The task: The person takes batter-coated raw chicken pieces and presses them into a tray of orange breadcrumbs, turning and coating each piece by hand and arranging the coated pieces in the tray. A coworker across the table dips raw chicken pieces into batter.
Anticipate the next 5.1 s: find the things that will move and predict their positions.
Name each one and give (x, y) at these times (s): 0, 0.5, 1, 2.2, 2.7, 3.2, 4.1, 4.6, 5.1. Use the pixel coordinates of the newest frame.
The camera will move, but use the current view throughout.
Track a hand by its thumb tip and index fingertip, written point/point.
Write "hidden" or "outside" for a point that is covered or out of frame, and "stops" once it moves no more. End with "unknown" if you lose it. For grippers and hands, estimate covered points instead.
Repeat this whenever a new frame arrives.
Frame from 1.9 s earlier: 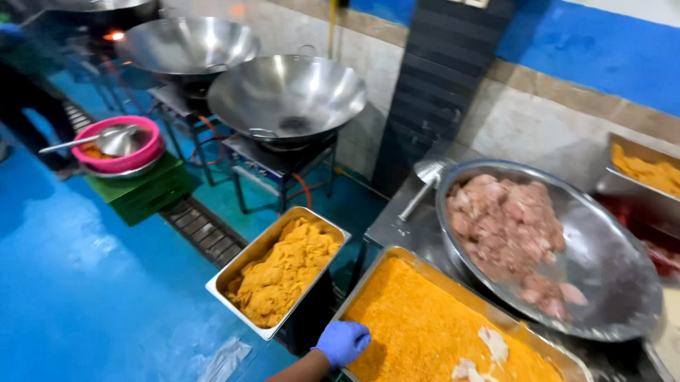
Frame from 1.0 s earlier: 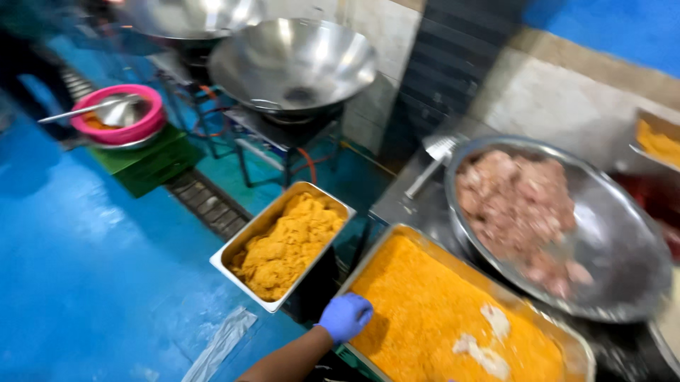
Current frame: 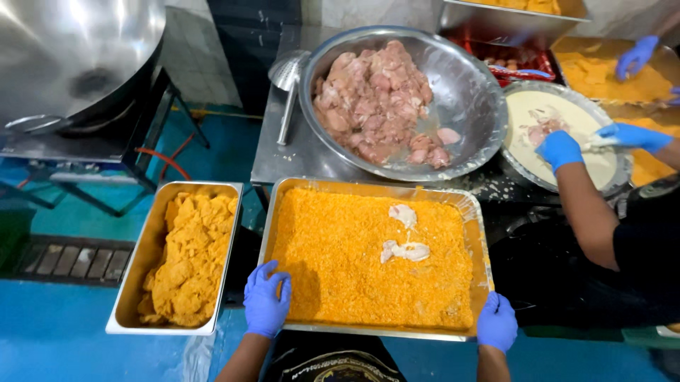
right hand: (493, 294)/(497, 296) (488, 300)/(491, 301) (489, 301)/(493, 302) (389, 309)/(390, 299) (489, 298)/(490, 301) stops

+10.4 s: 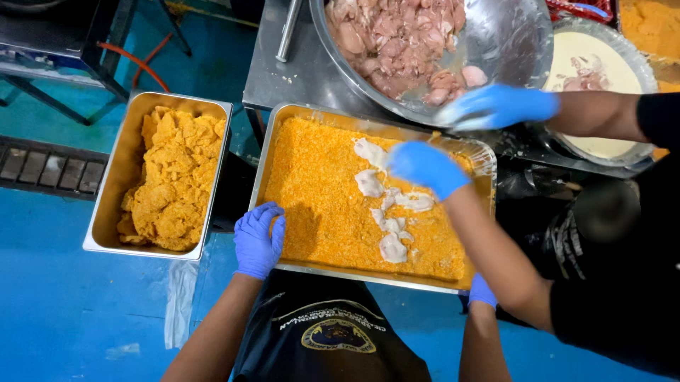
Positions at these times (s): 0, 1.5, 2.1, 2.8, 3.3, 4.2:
right hand: (384, 177)/(389, 177) (489, 254)/(491, 257) stops

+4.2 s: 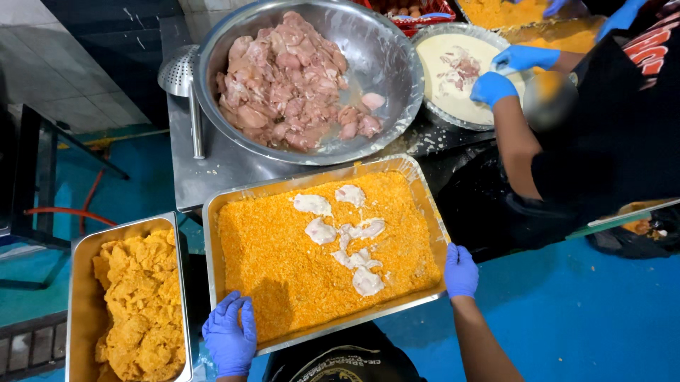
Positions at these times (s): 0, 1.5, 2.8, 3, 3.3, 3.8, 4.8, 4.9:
left hand: (249, 308)/(245, 300) (249, 305)/(242, 294) (248, 314)/(245, 302) (254, 301)/(251, 291) (260, 299)/(259, 291) (260, 290)/(259, 285) (259, 286)/(260, 283) (261, 285)/(262, 281)
right hand: (453, 246)/(457, 247) (455, 240)/(458, 247) (453, 253)/(462, 250) (439, 255)/(460, 242) (440, 249)/(462, 238) (437, 246)/(460, 236) stops

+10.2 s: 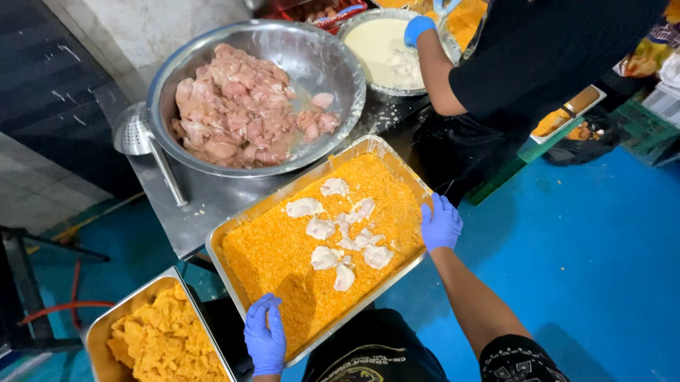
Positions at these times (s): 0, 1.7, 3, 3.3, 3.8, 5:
right hand: (424, 206)/(436, 192) (344, 232)/(342, 226) (430, 202)/(441, 189) stops

